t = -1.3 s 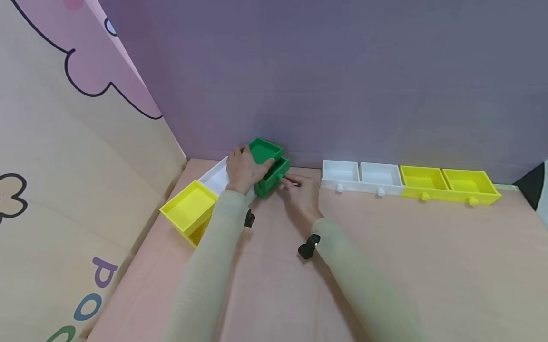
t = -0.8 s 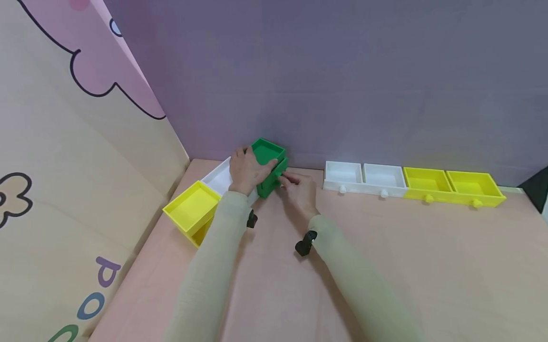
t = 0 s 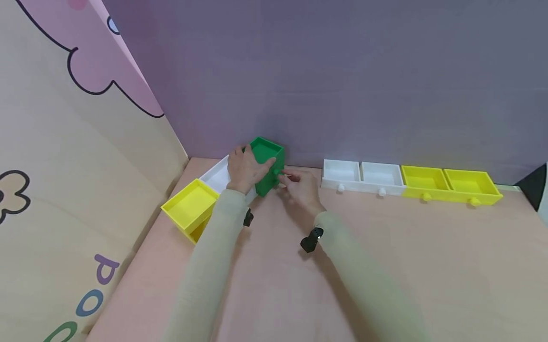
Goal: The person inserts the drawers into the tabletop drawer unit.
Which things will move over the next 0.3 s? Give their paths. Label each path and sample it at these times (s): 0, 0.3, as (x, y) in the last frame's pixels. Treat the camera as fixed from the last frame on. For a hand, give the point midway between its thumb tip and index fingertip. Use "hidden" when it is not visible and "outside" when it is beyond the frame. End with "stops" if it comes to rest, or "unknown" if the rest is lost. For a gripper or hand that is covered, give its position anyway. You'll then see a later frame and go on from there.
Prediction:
right hand: (291, 174) (304, 174)

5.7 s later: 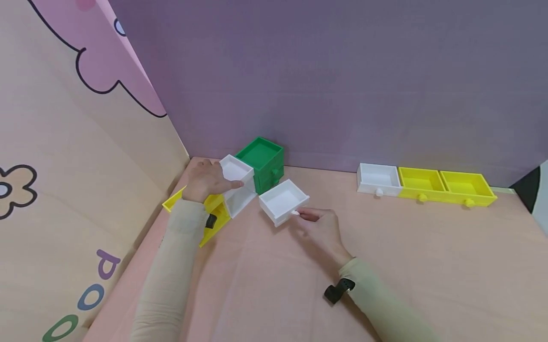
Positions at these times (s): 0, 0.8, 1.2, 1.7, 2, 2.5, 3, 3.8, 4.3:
white drawer with knob: (283, 201) (262, 209) (257, 209) (253, 207) stops
right hand: (303, 213) (284, 219) (280, 217) (278, 214) (276, 213) stops

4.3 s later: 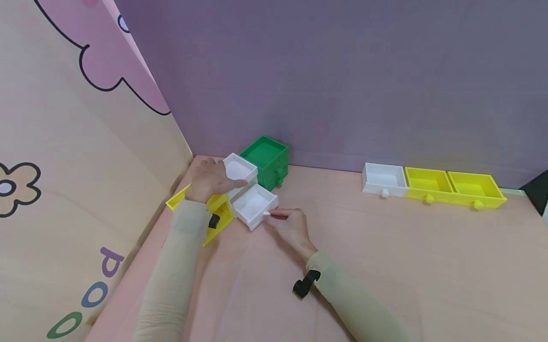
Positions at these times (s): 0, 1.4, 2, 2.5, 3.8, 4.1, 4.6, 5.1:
right hand: (277, 212) (273, 210) (269, 205) (264, 202) (269, 203) (286, 202) (322, 196) (353, 193)

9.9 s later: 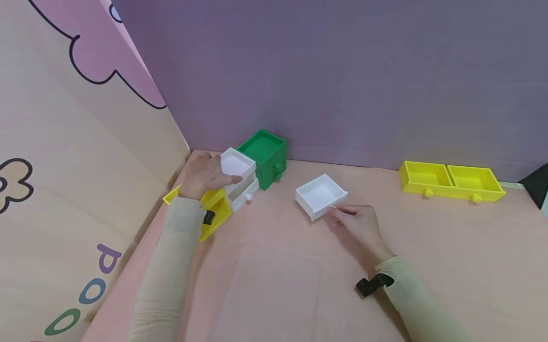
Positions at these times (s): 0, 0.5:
white drawer with knob: (321, 196) (301, 198)
right hand: (339, 208) (320, 210)

